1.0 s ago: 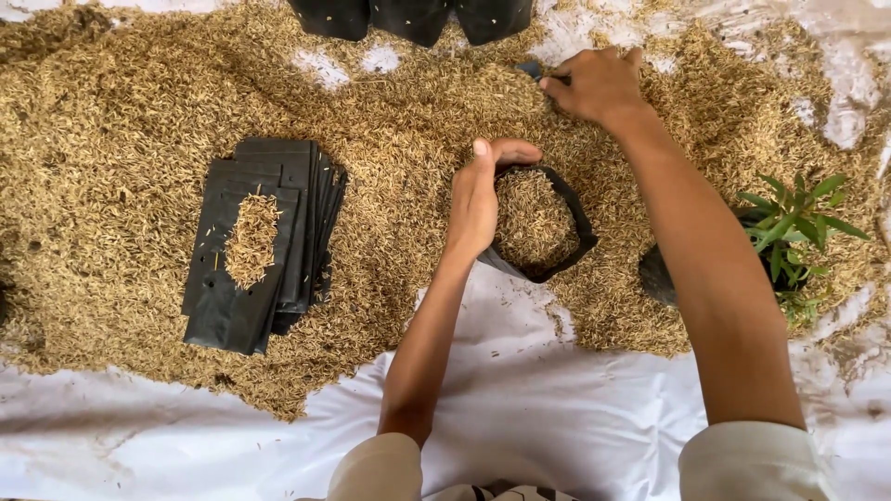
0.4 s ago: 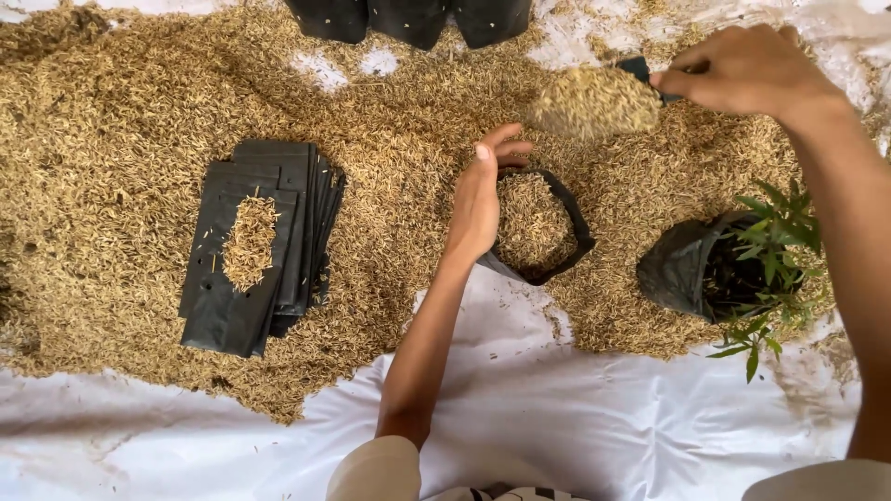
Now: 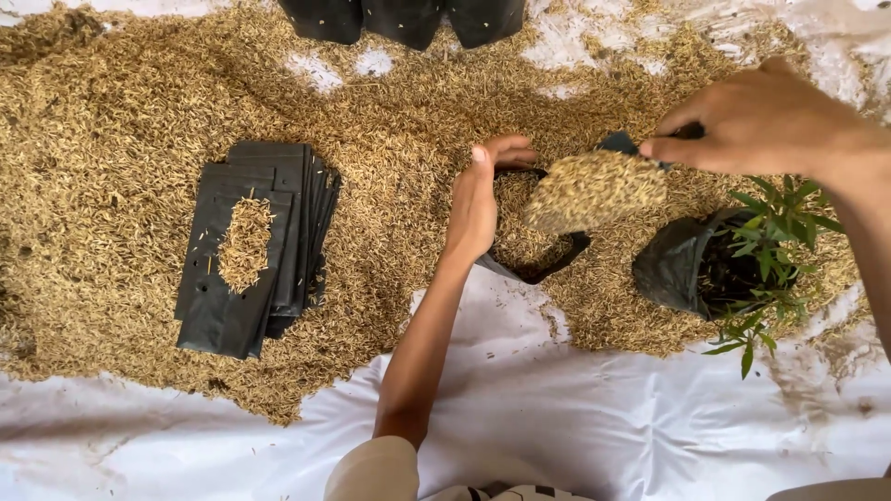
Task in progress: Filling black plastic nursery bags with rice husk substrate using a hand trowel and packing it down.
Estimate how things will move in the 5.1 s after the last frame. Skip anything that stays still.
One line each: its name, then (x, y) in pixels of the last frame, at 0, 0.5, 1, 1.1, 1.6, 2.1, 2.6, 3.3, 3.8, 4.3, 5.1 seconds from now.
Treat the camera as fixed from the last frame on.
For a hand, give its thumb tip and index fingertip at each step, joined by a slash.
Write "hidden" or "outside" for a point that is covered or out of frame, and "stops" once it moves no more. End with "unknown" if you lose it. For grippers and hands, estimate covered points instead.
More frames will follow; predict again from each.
dark metal hand trowel: (626, 157) (625, 187) (647, 113) (634, 109) (653, 183) (686, 184) (651, 217) (617, 226) (581, 246) (570, 261) (574, 296)
left hand: (475, 159)/(527, 140) (477, 159)/(530, 154) (473, 154)/(533, 161) (476, 157)/(539, 165) (475, 148)/(547, 163) (495, 178)/(550, 164) (497, 192)/(542, 172) (492, 185)/(548, 168) (479, 191)/(548, 169) (478, 190)/(554, 172) (485, 183)/(554, 171)
right hand: (647, 155)/(653, 142) (673, 144)/(726, 196) (686, 129)/(719, 109) (651, 149)/(660, 128) (620, 198)/(619, 204) (645, 193)/(635, 201) (626, 213)/(631, 201) (608, 214)/(595, 215) (571, 228)/(563, 234) (554, 240)/(545, 244) (544, 276)/(534, 280)

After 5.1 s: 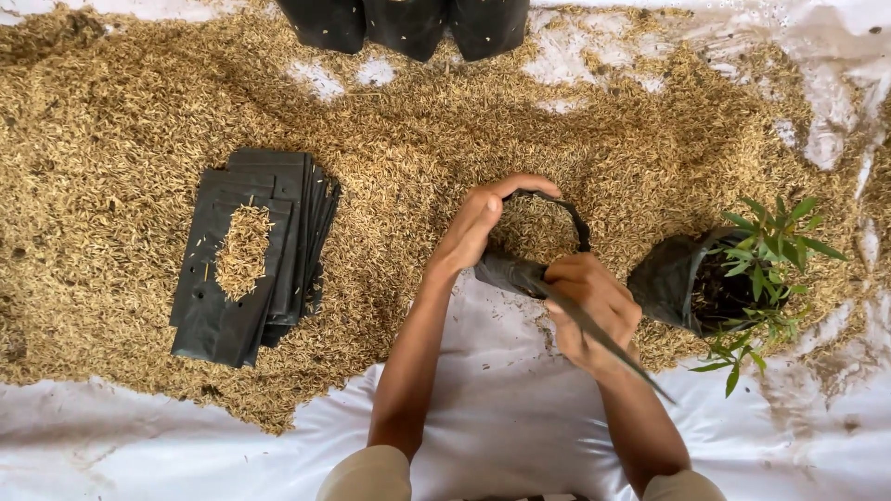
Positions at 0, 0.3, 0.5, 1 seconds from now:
dark metal hand trowel: (574, 313) (583, 318) (599, 327) (638, 328)
left hand: (488, 199)/(556, 188) (488, 199)/(554, 189) (493, 200)/(555, 189) (517, 204)/(540, 192)
right hand: (544, 293)/(534, 295) (554, 302)/(546, 302) (575, 310)/(566, 311) (608, 316)/(599, 303)

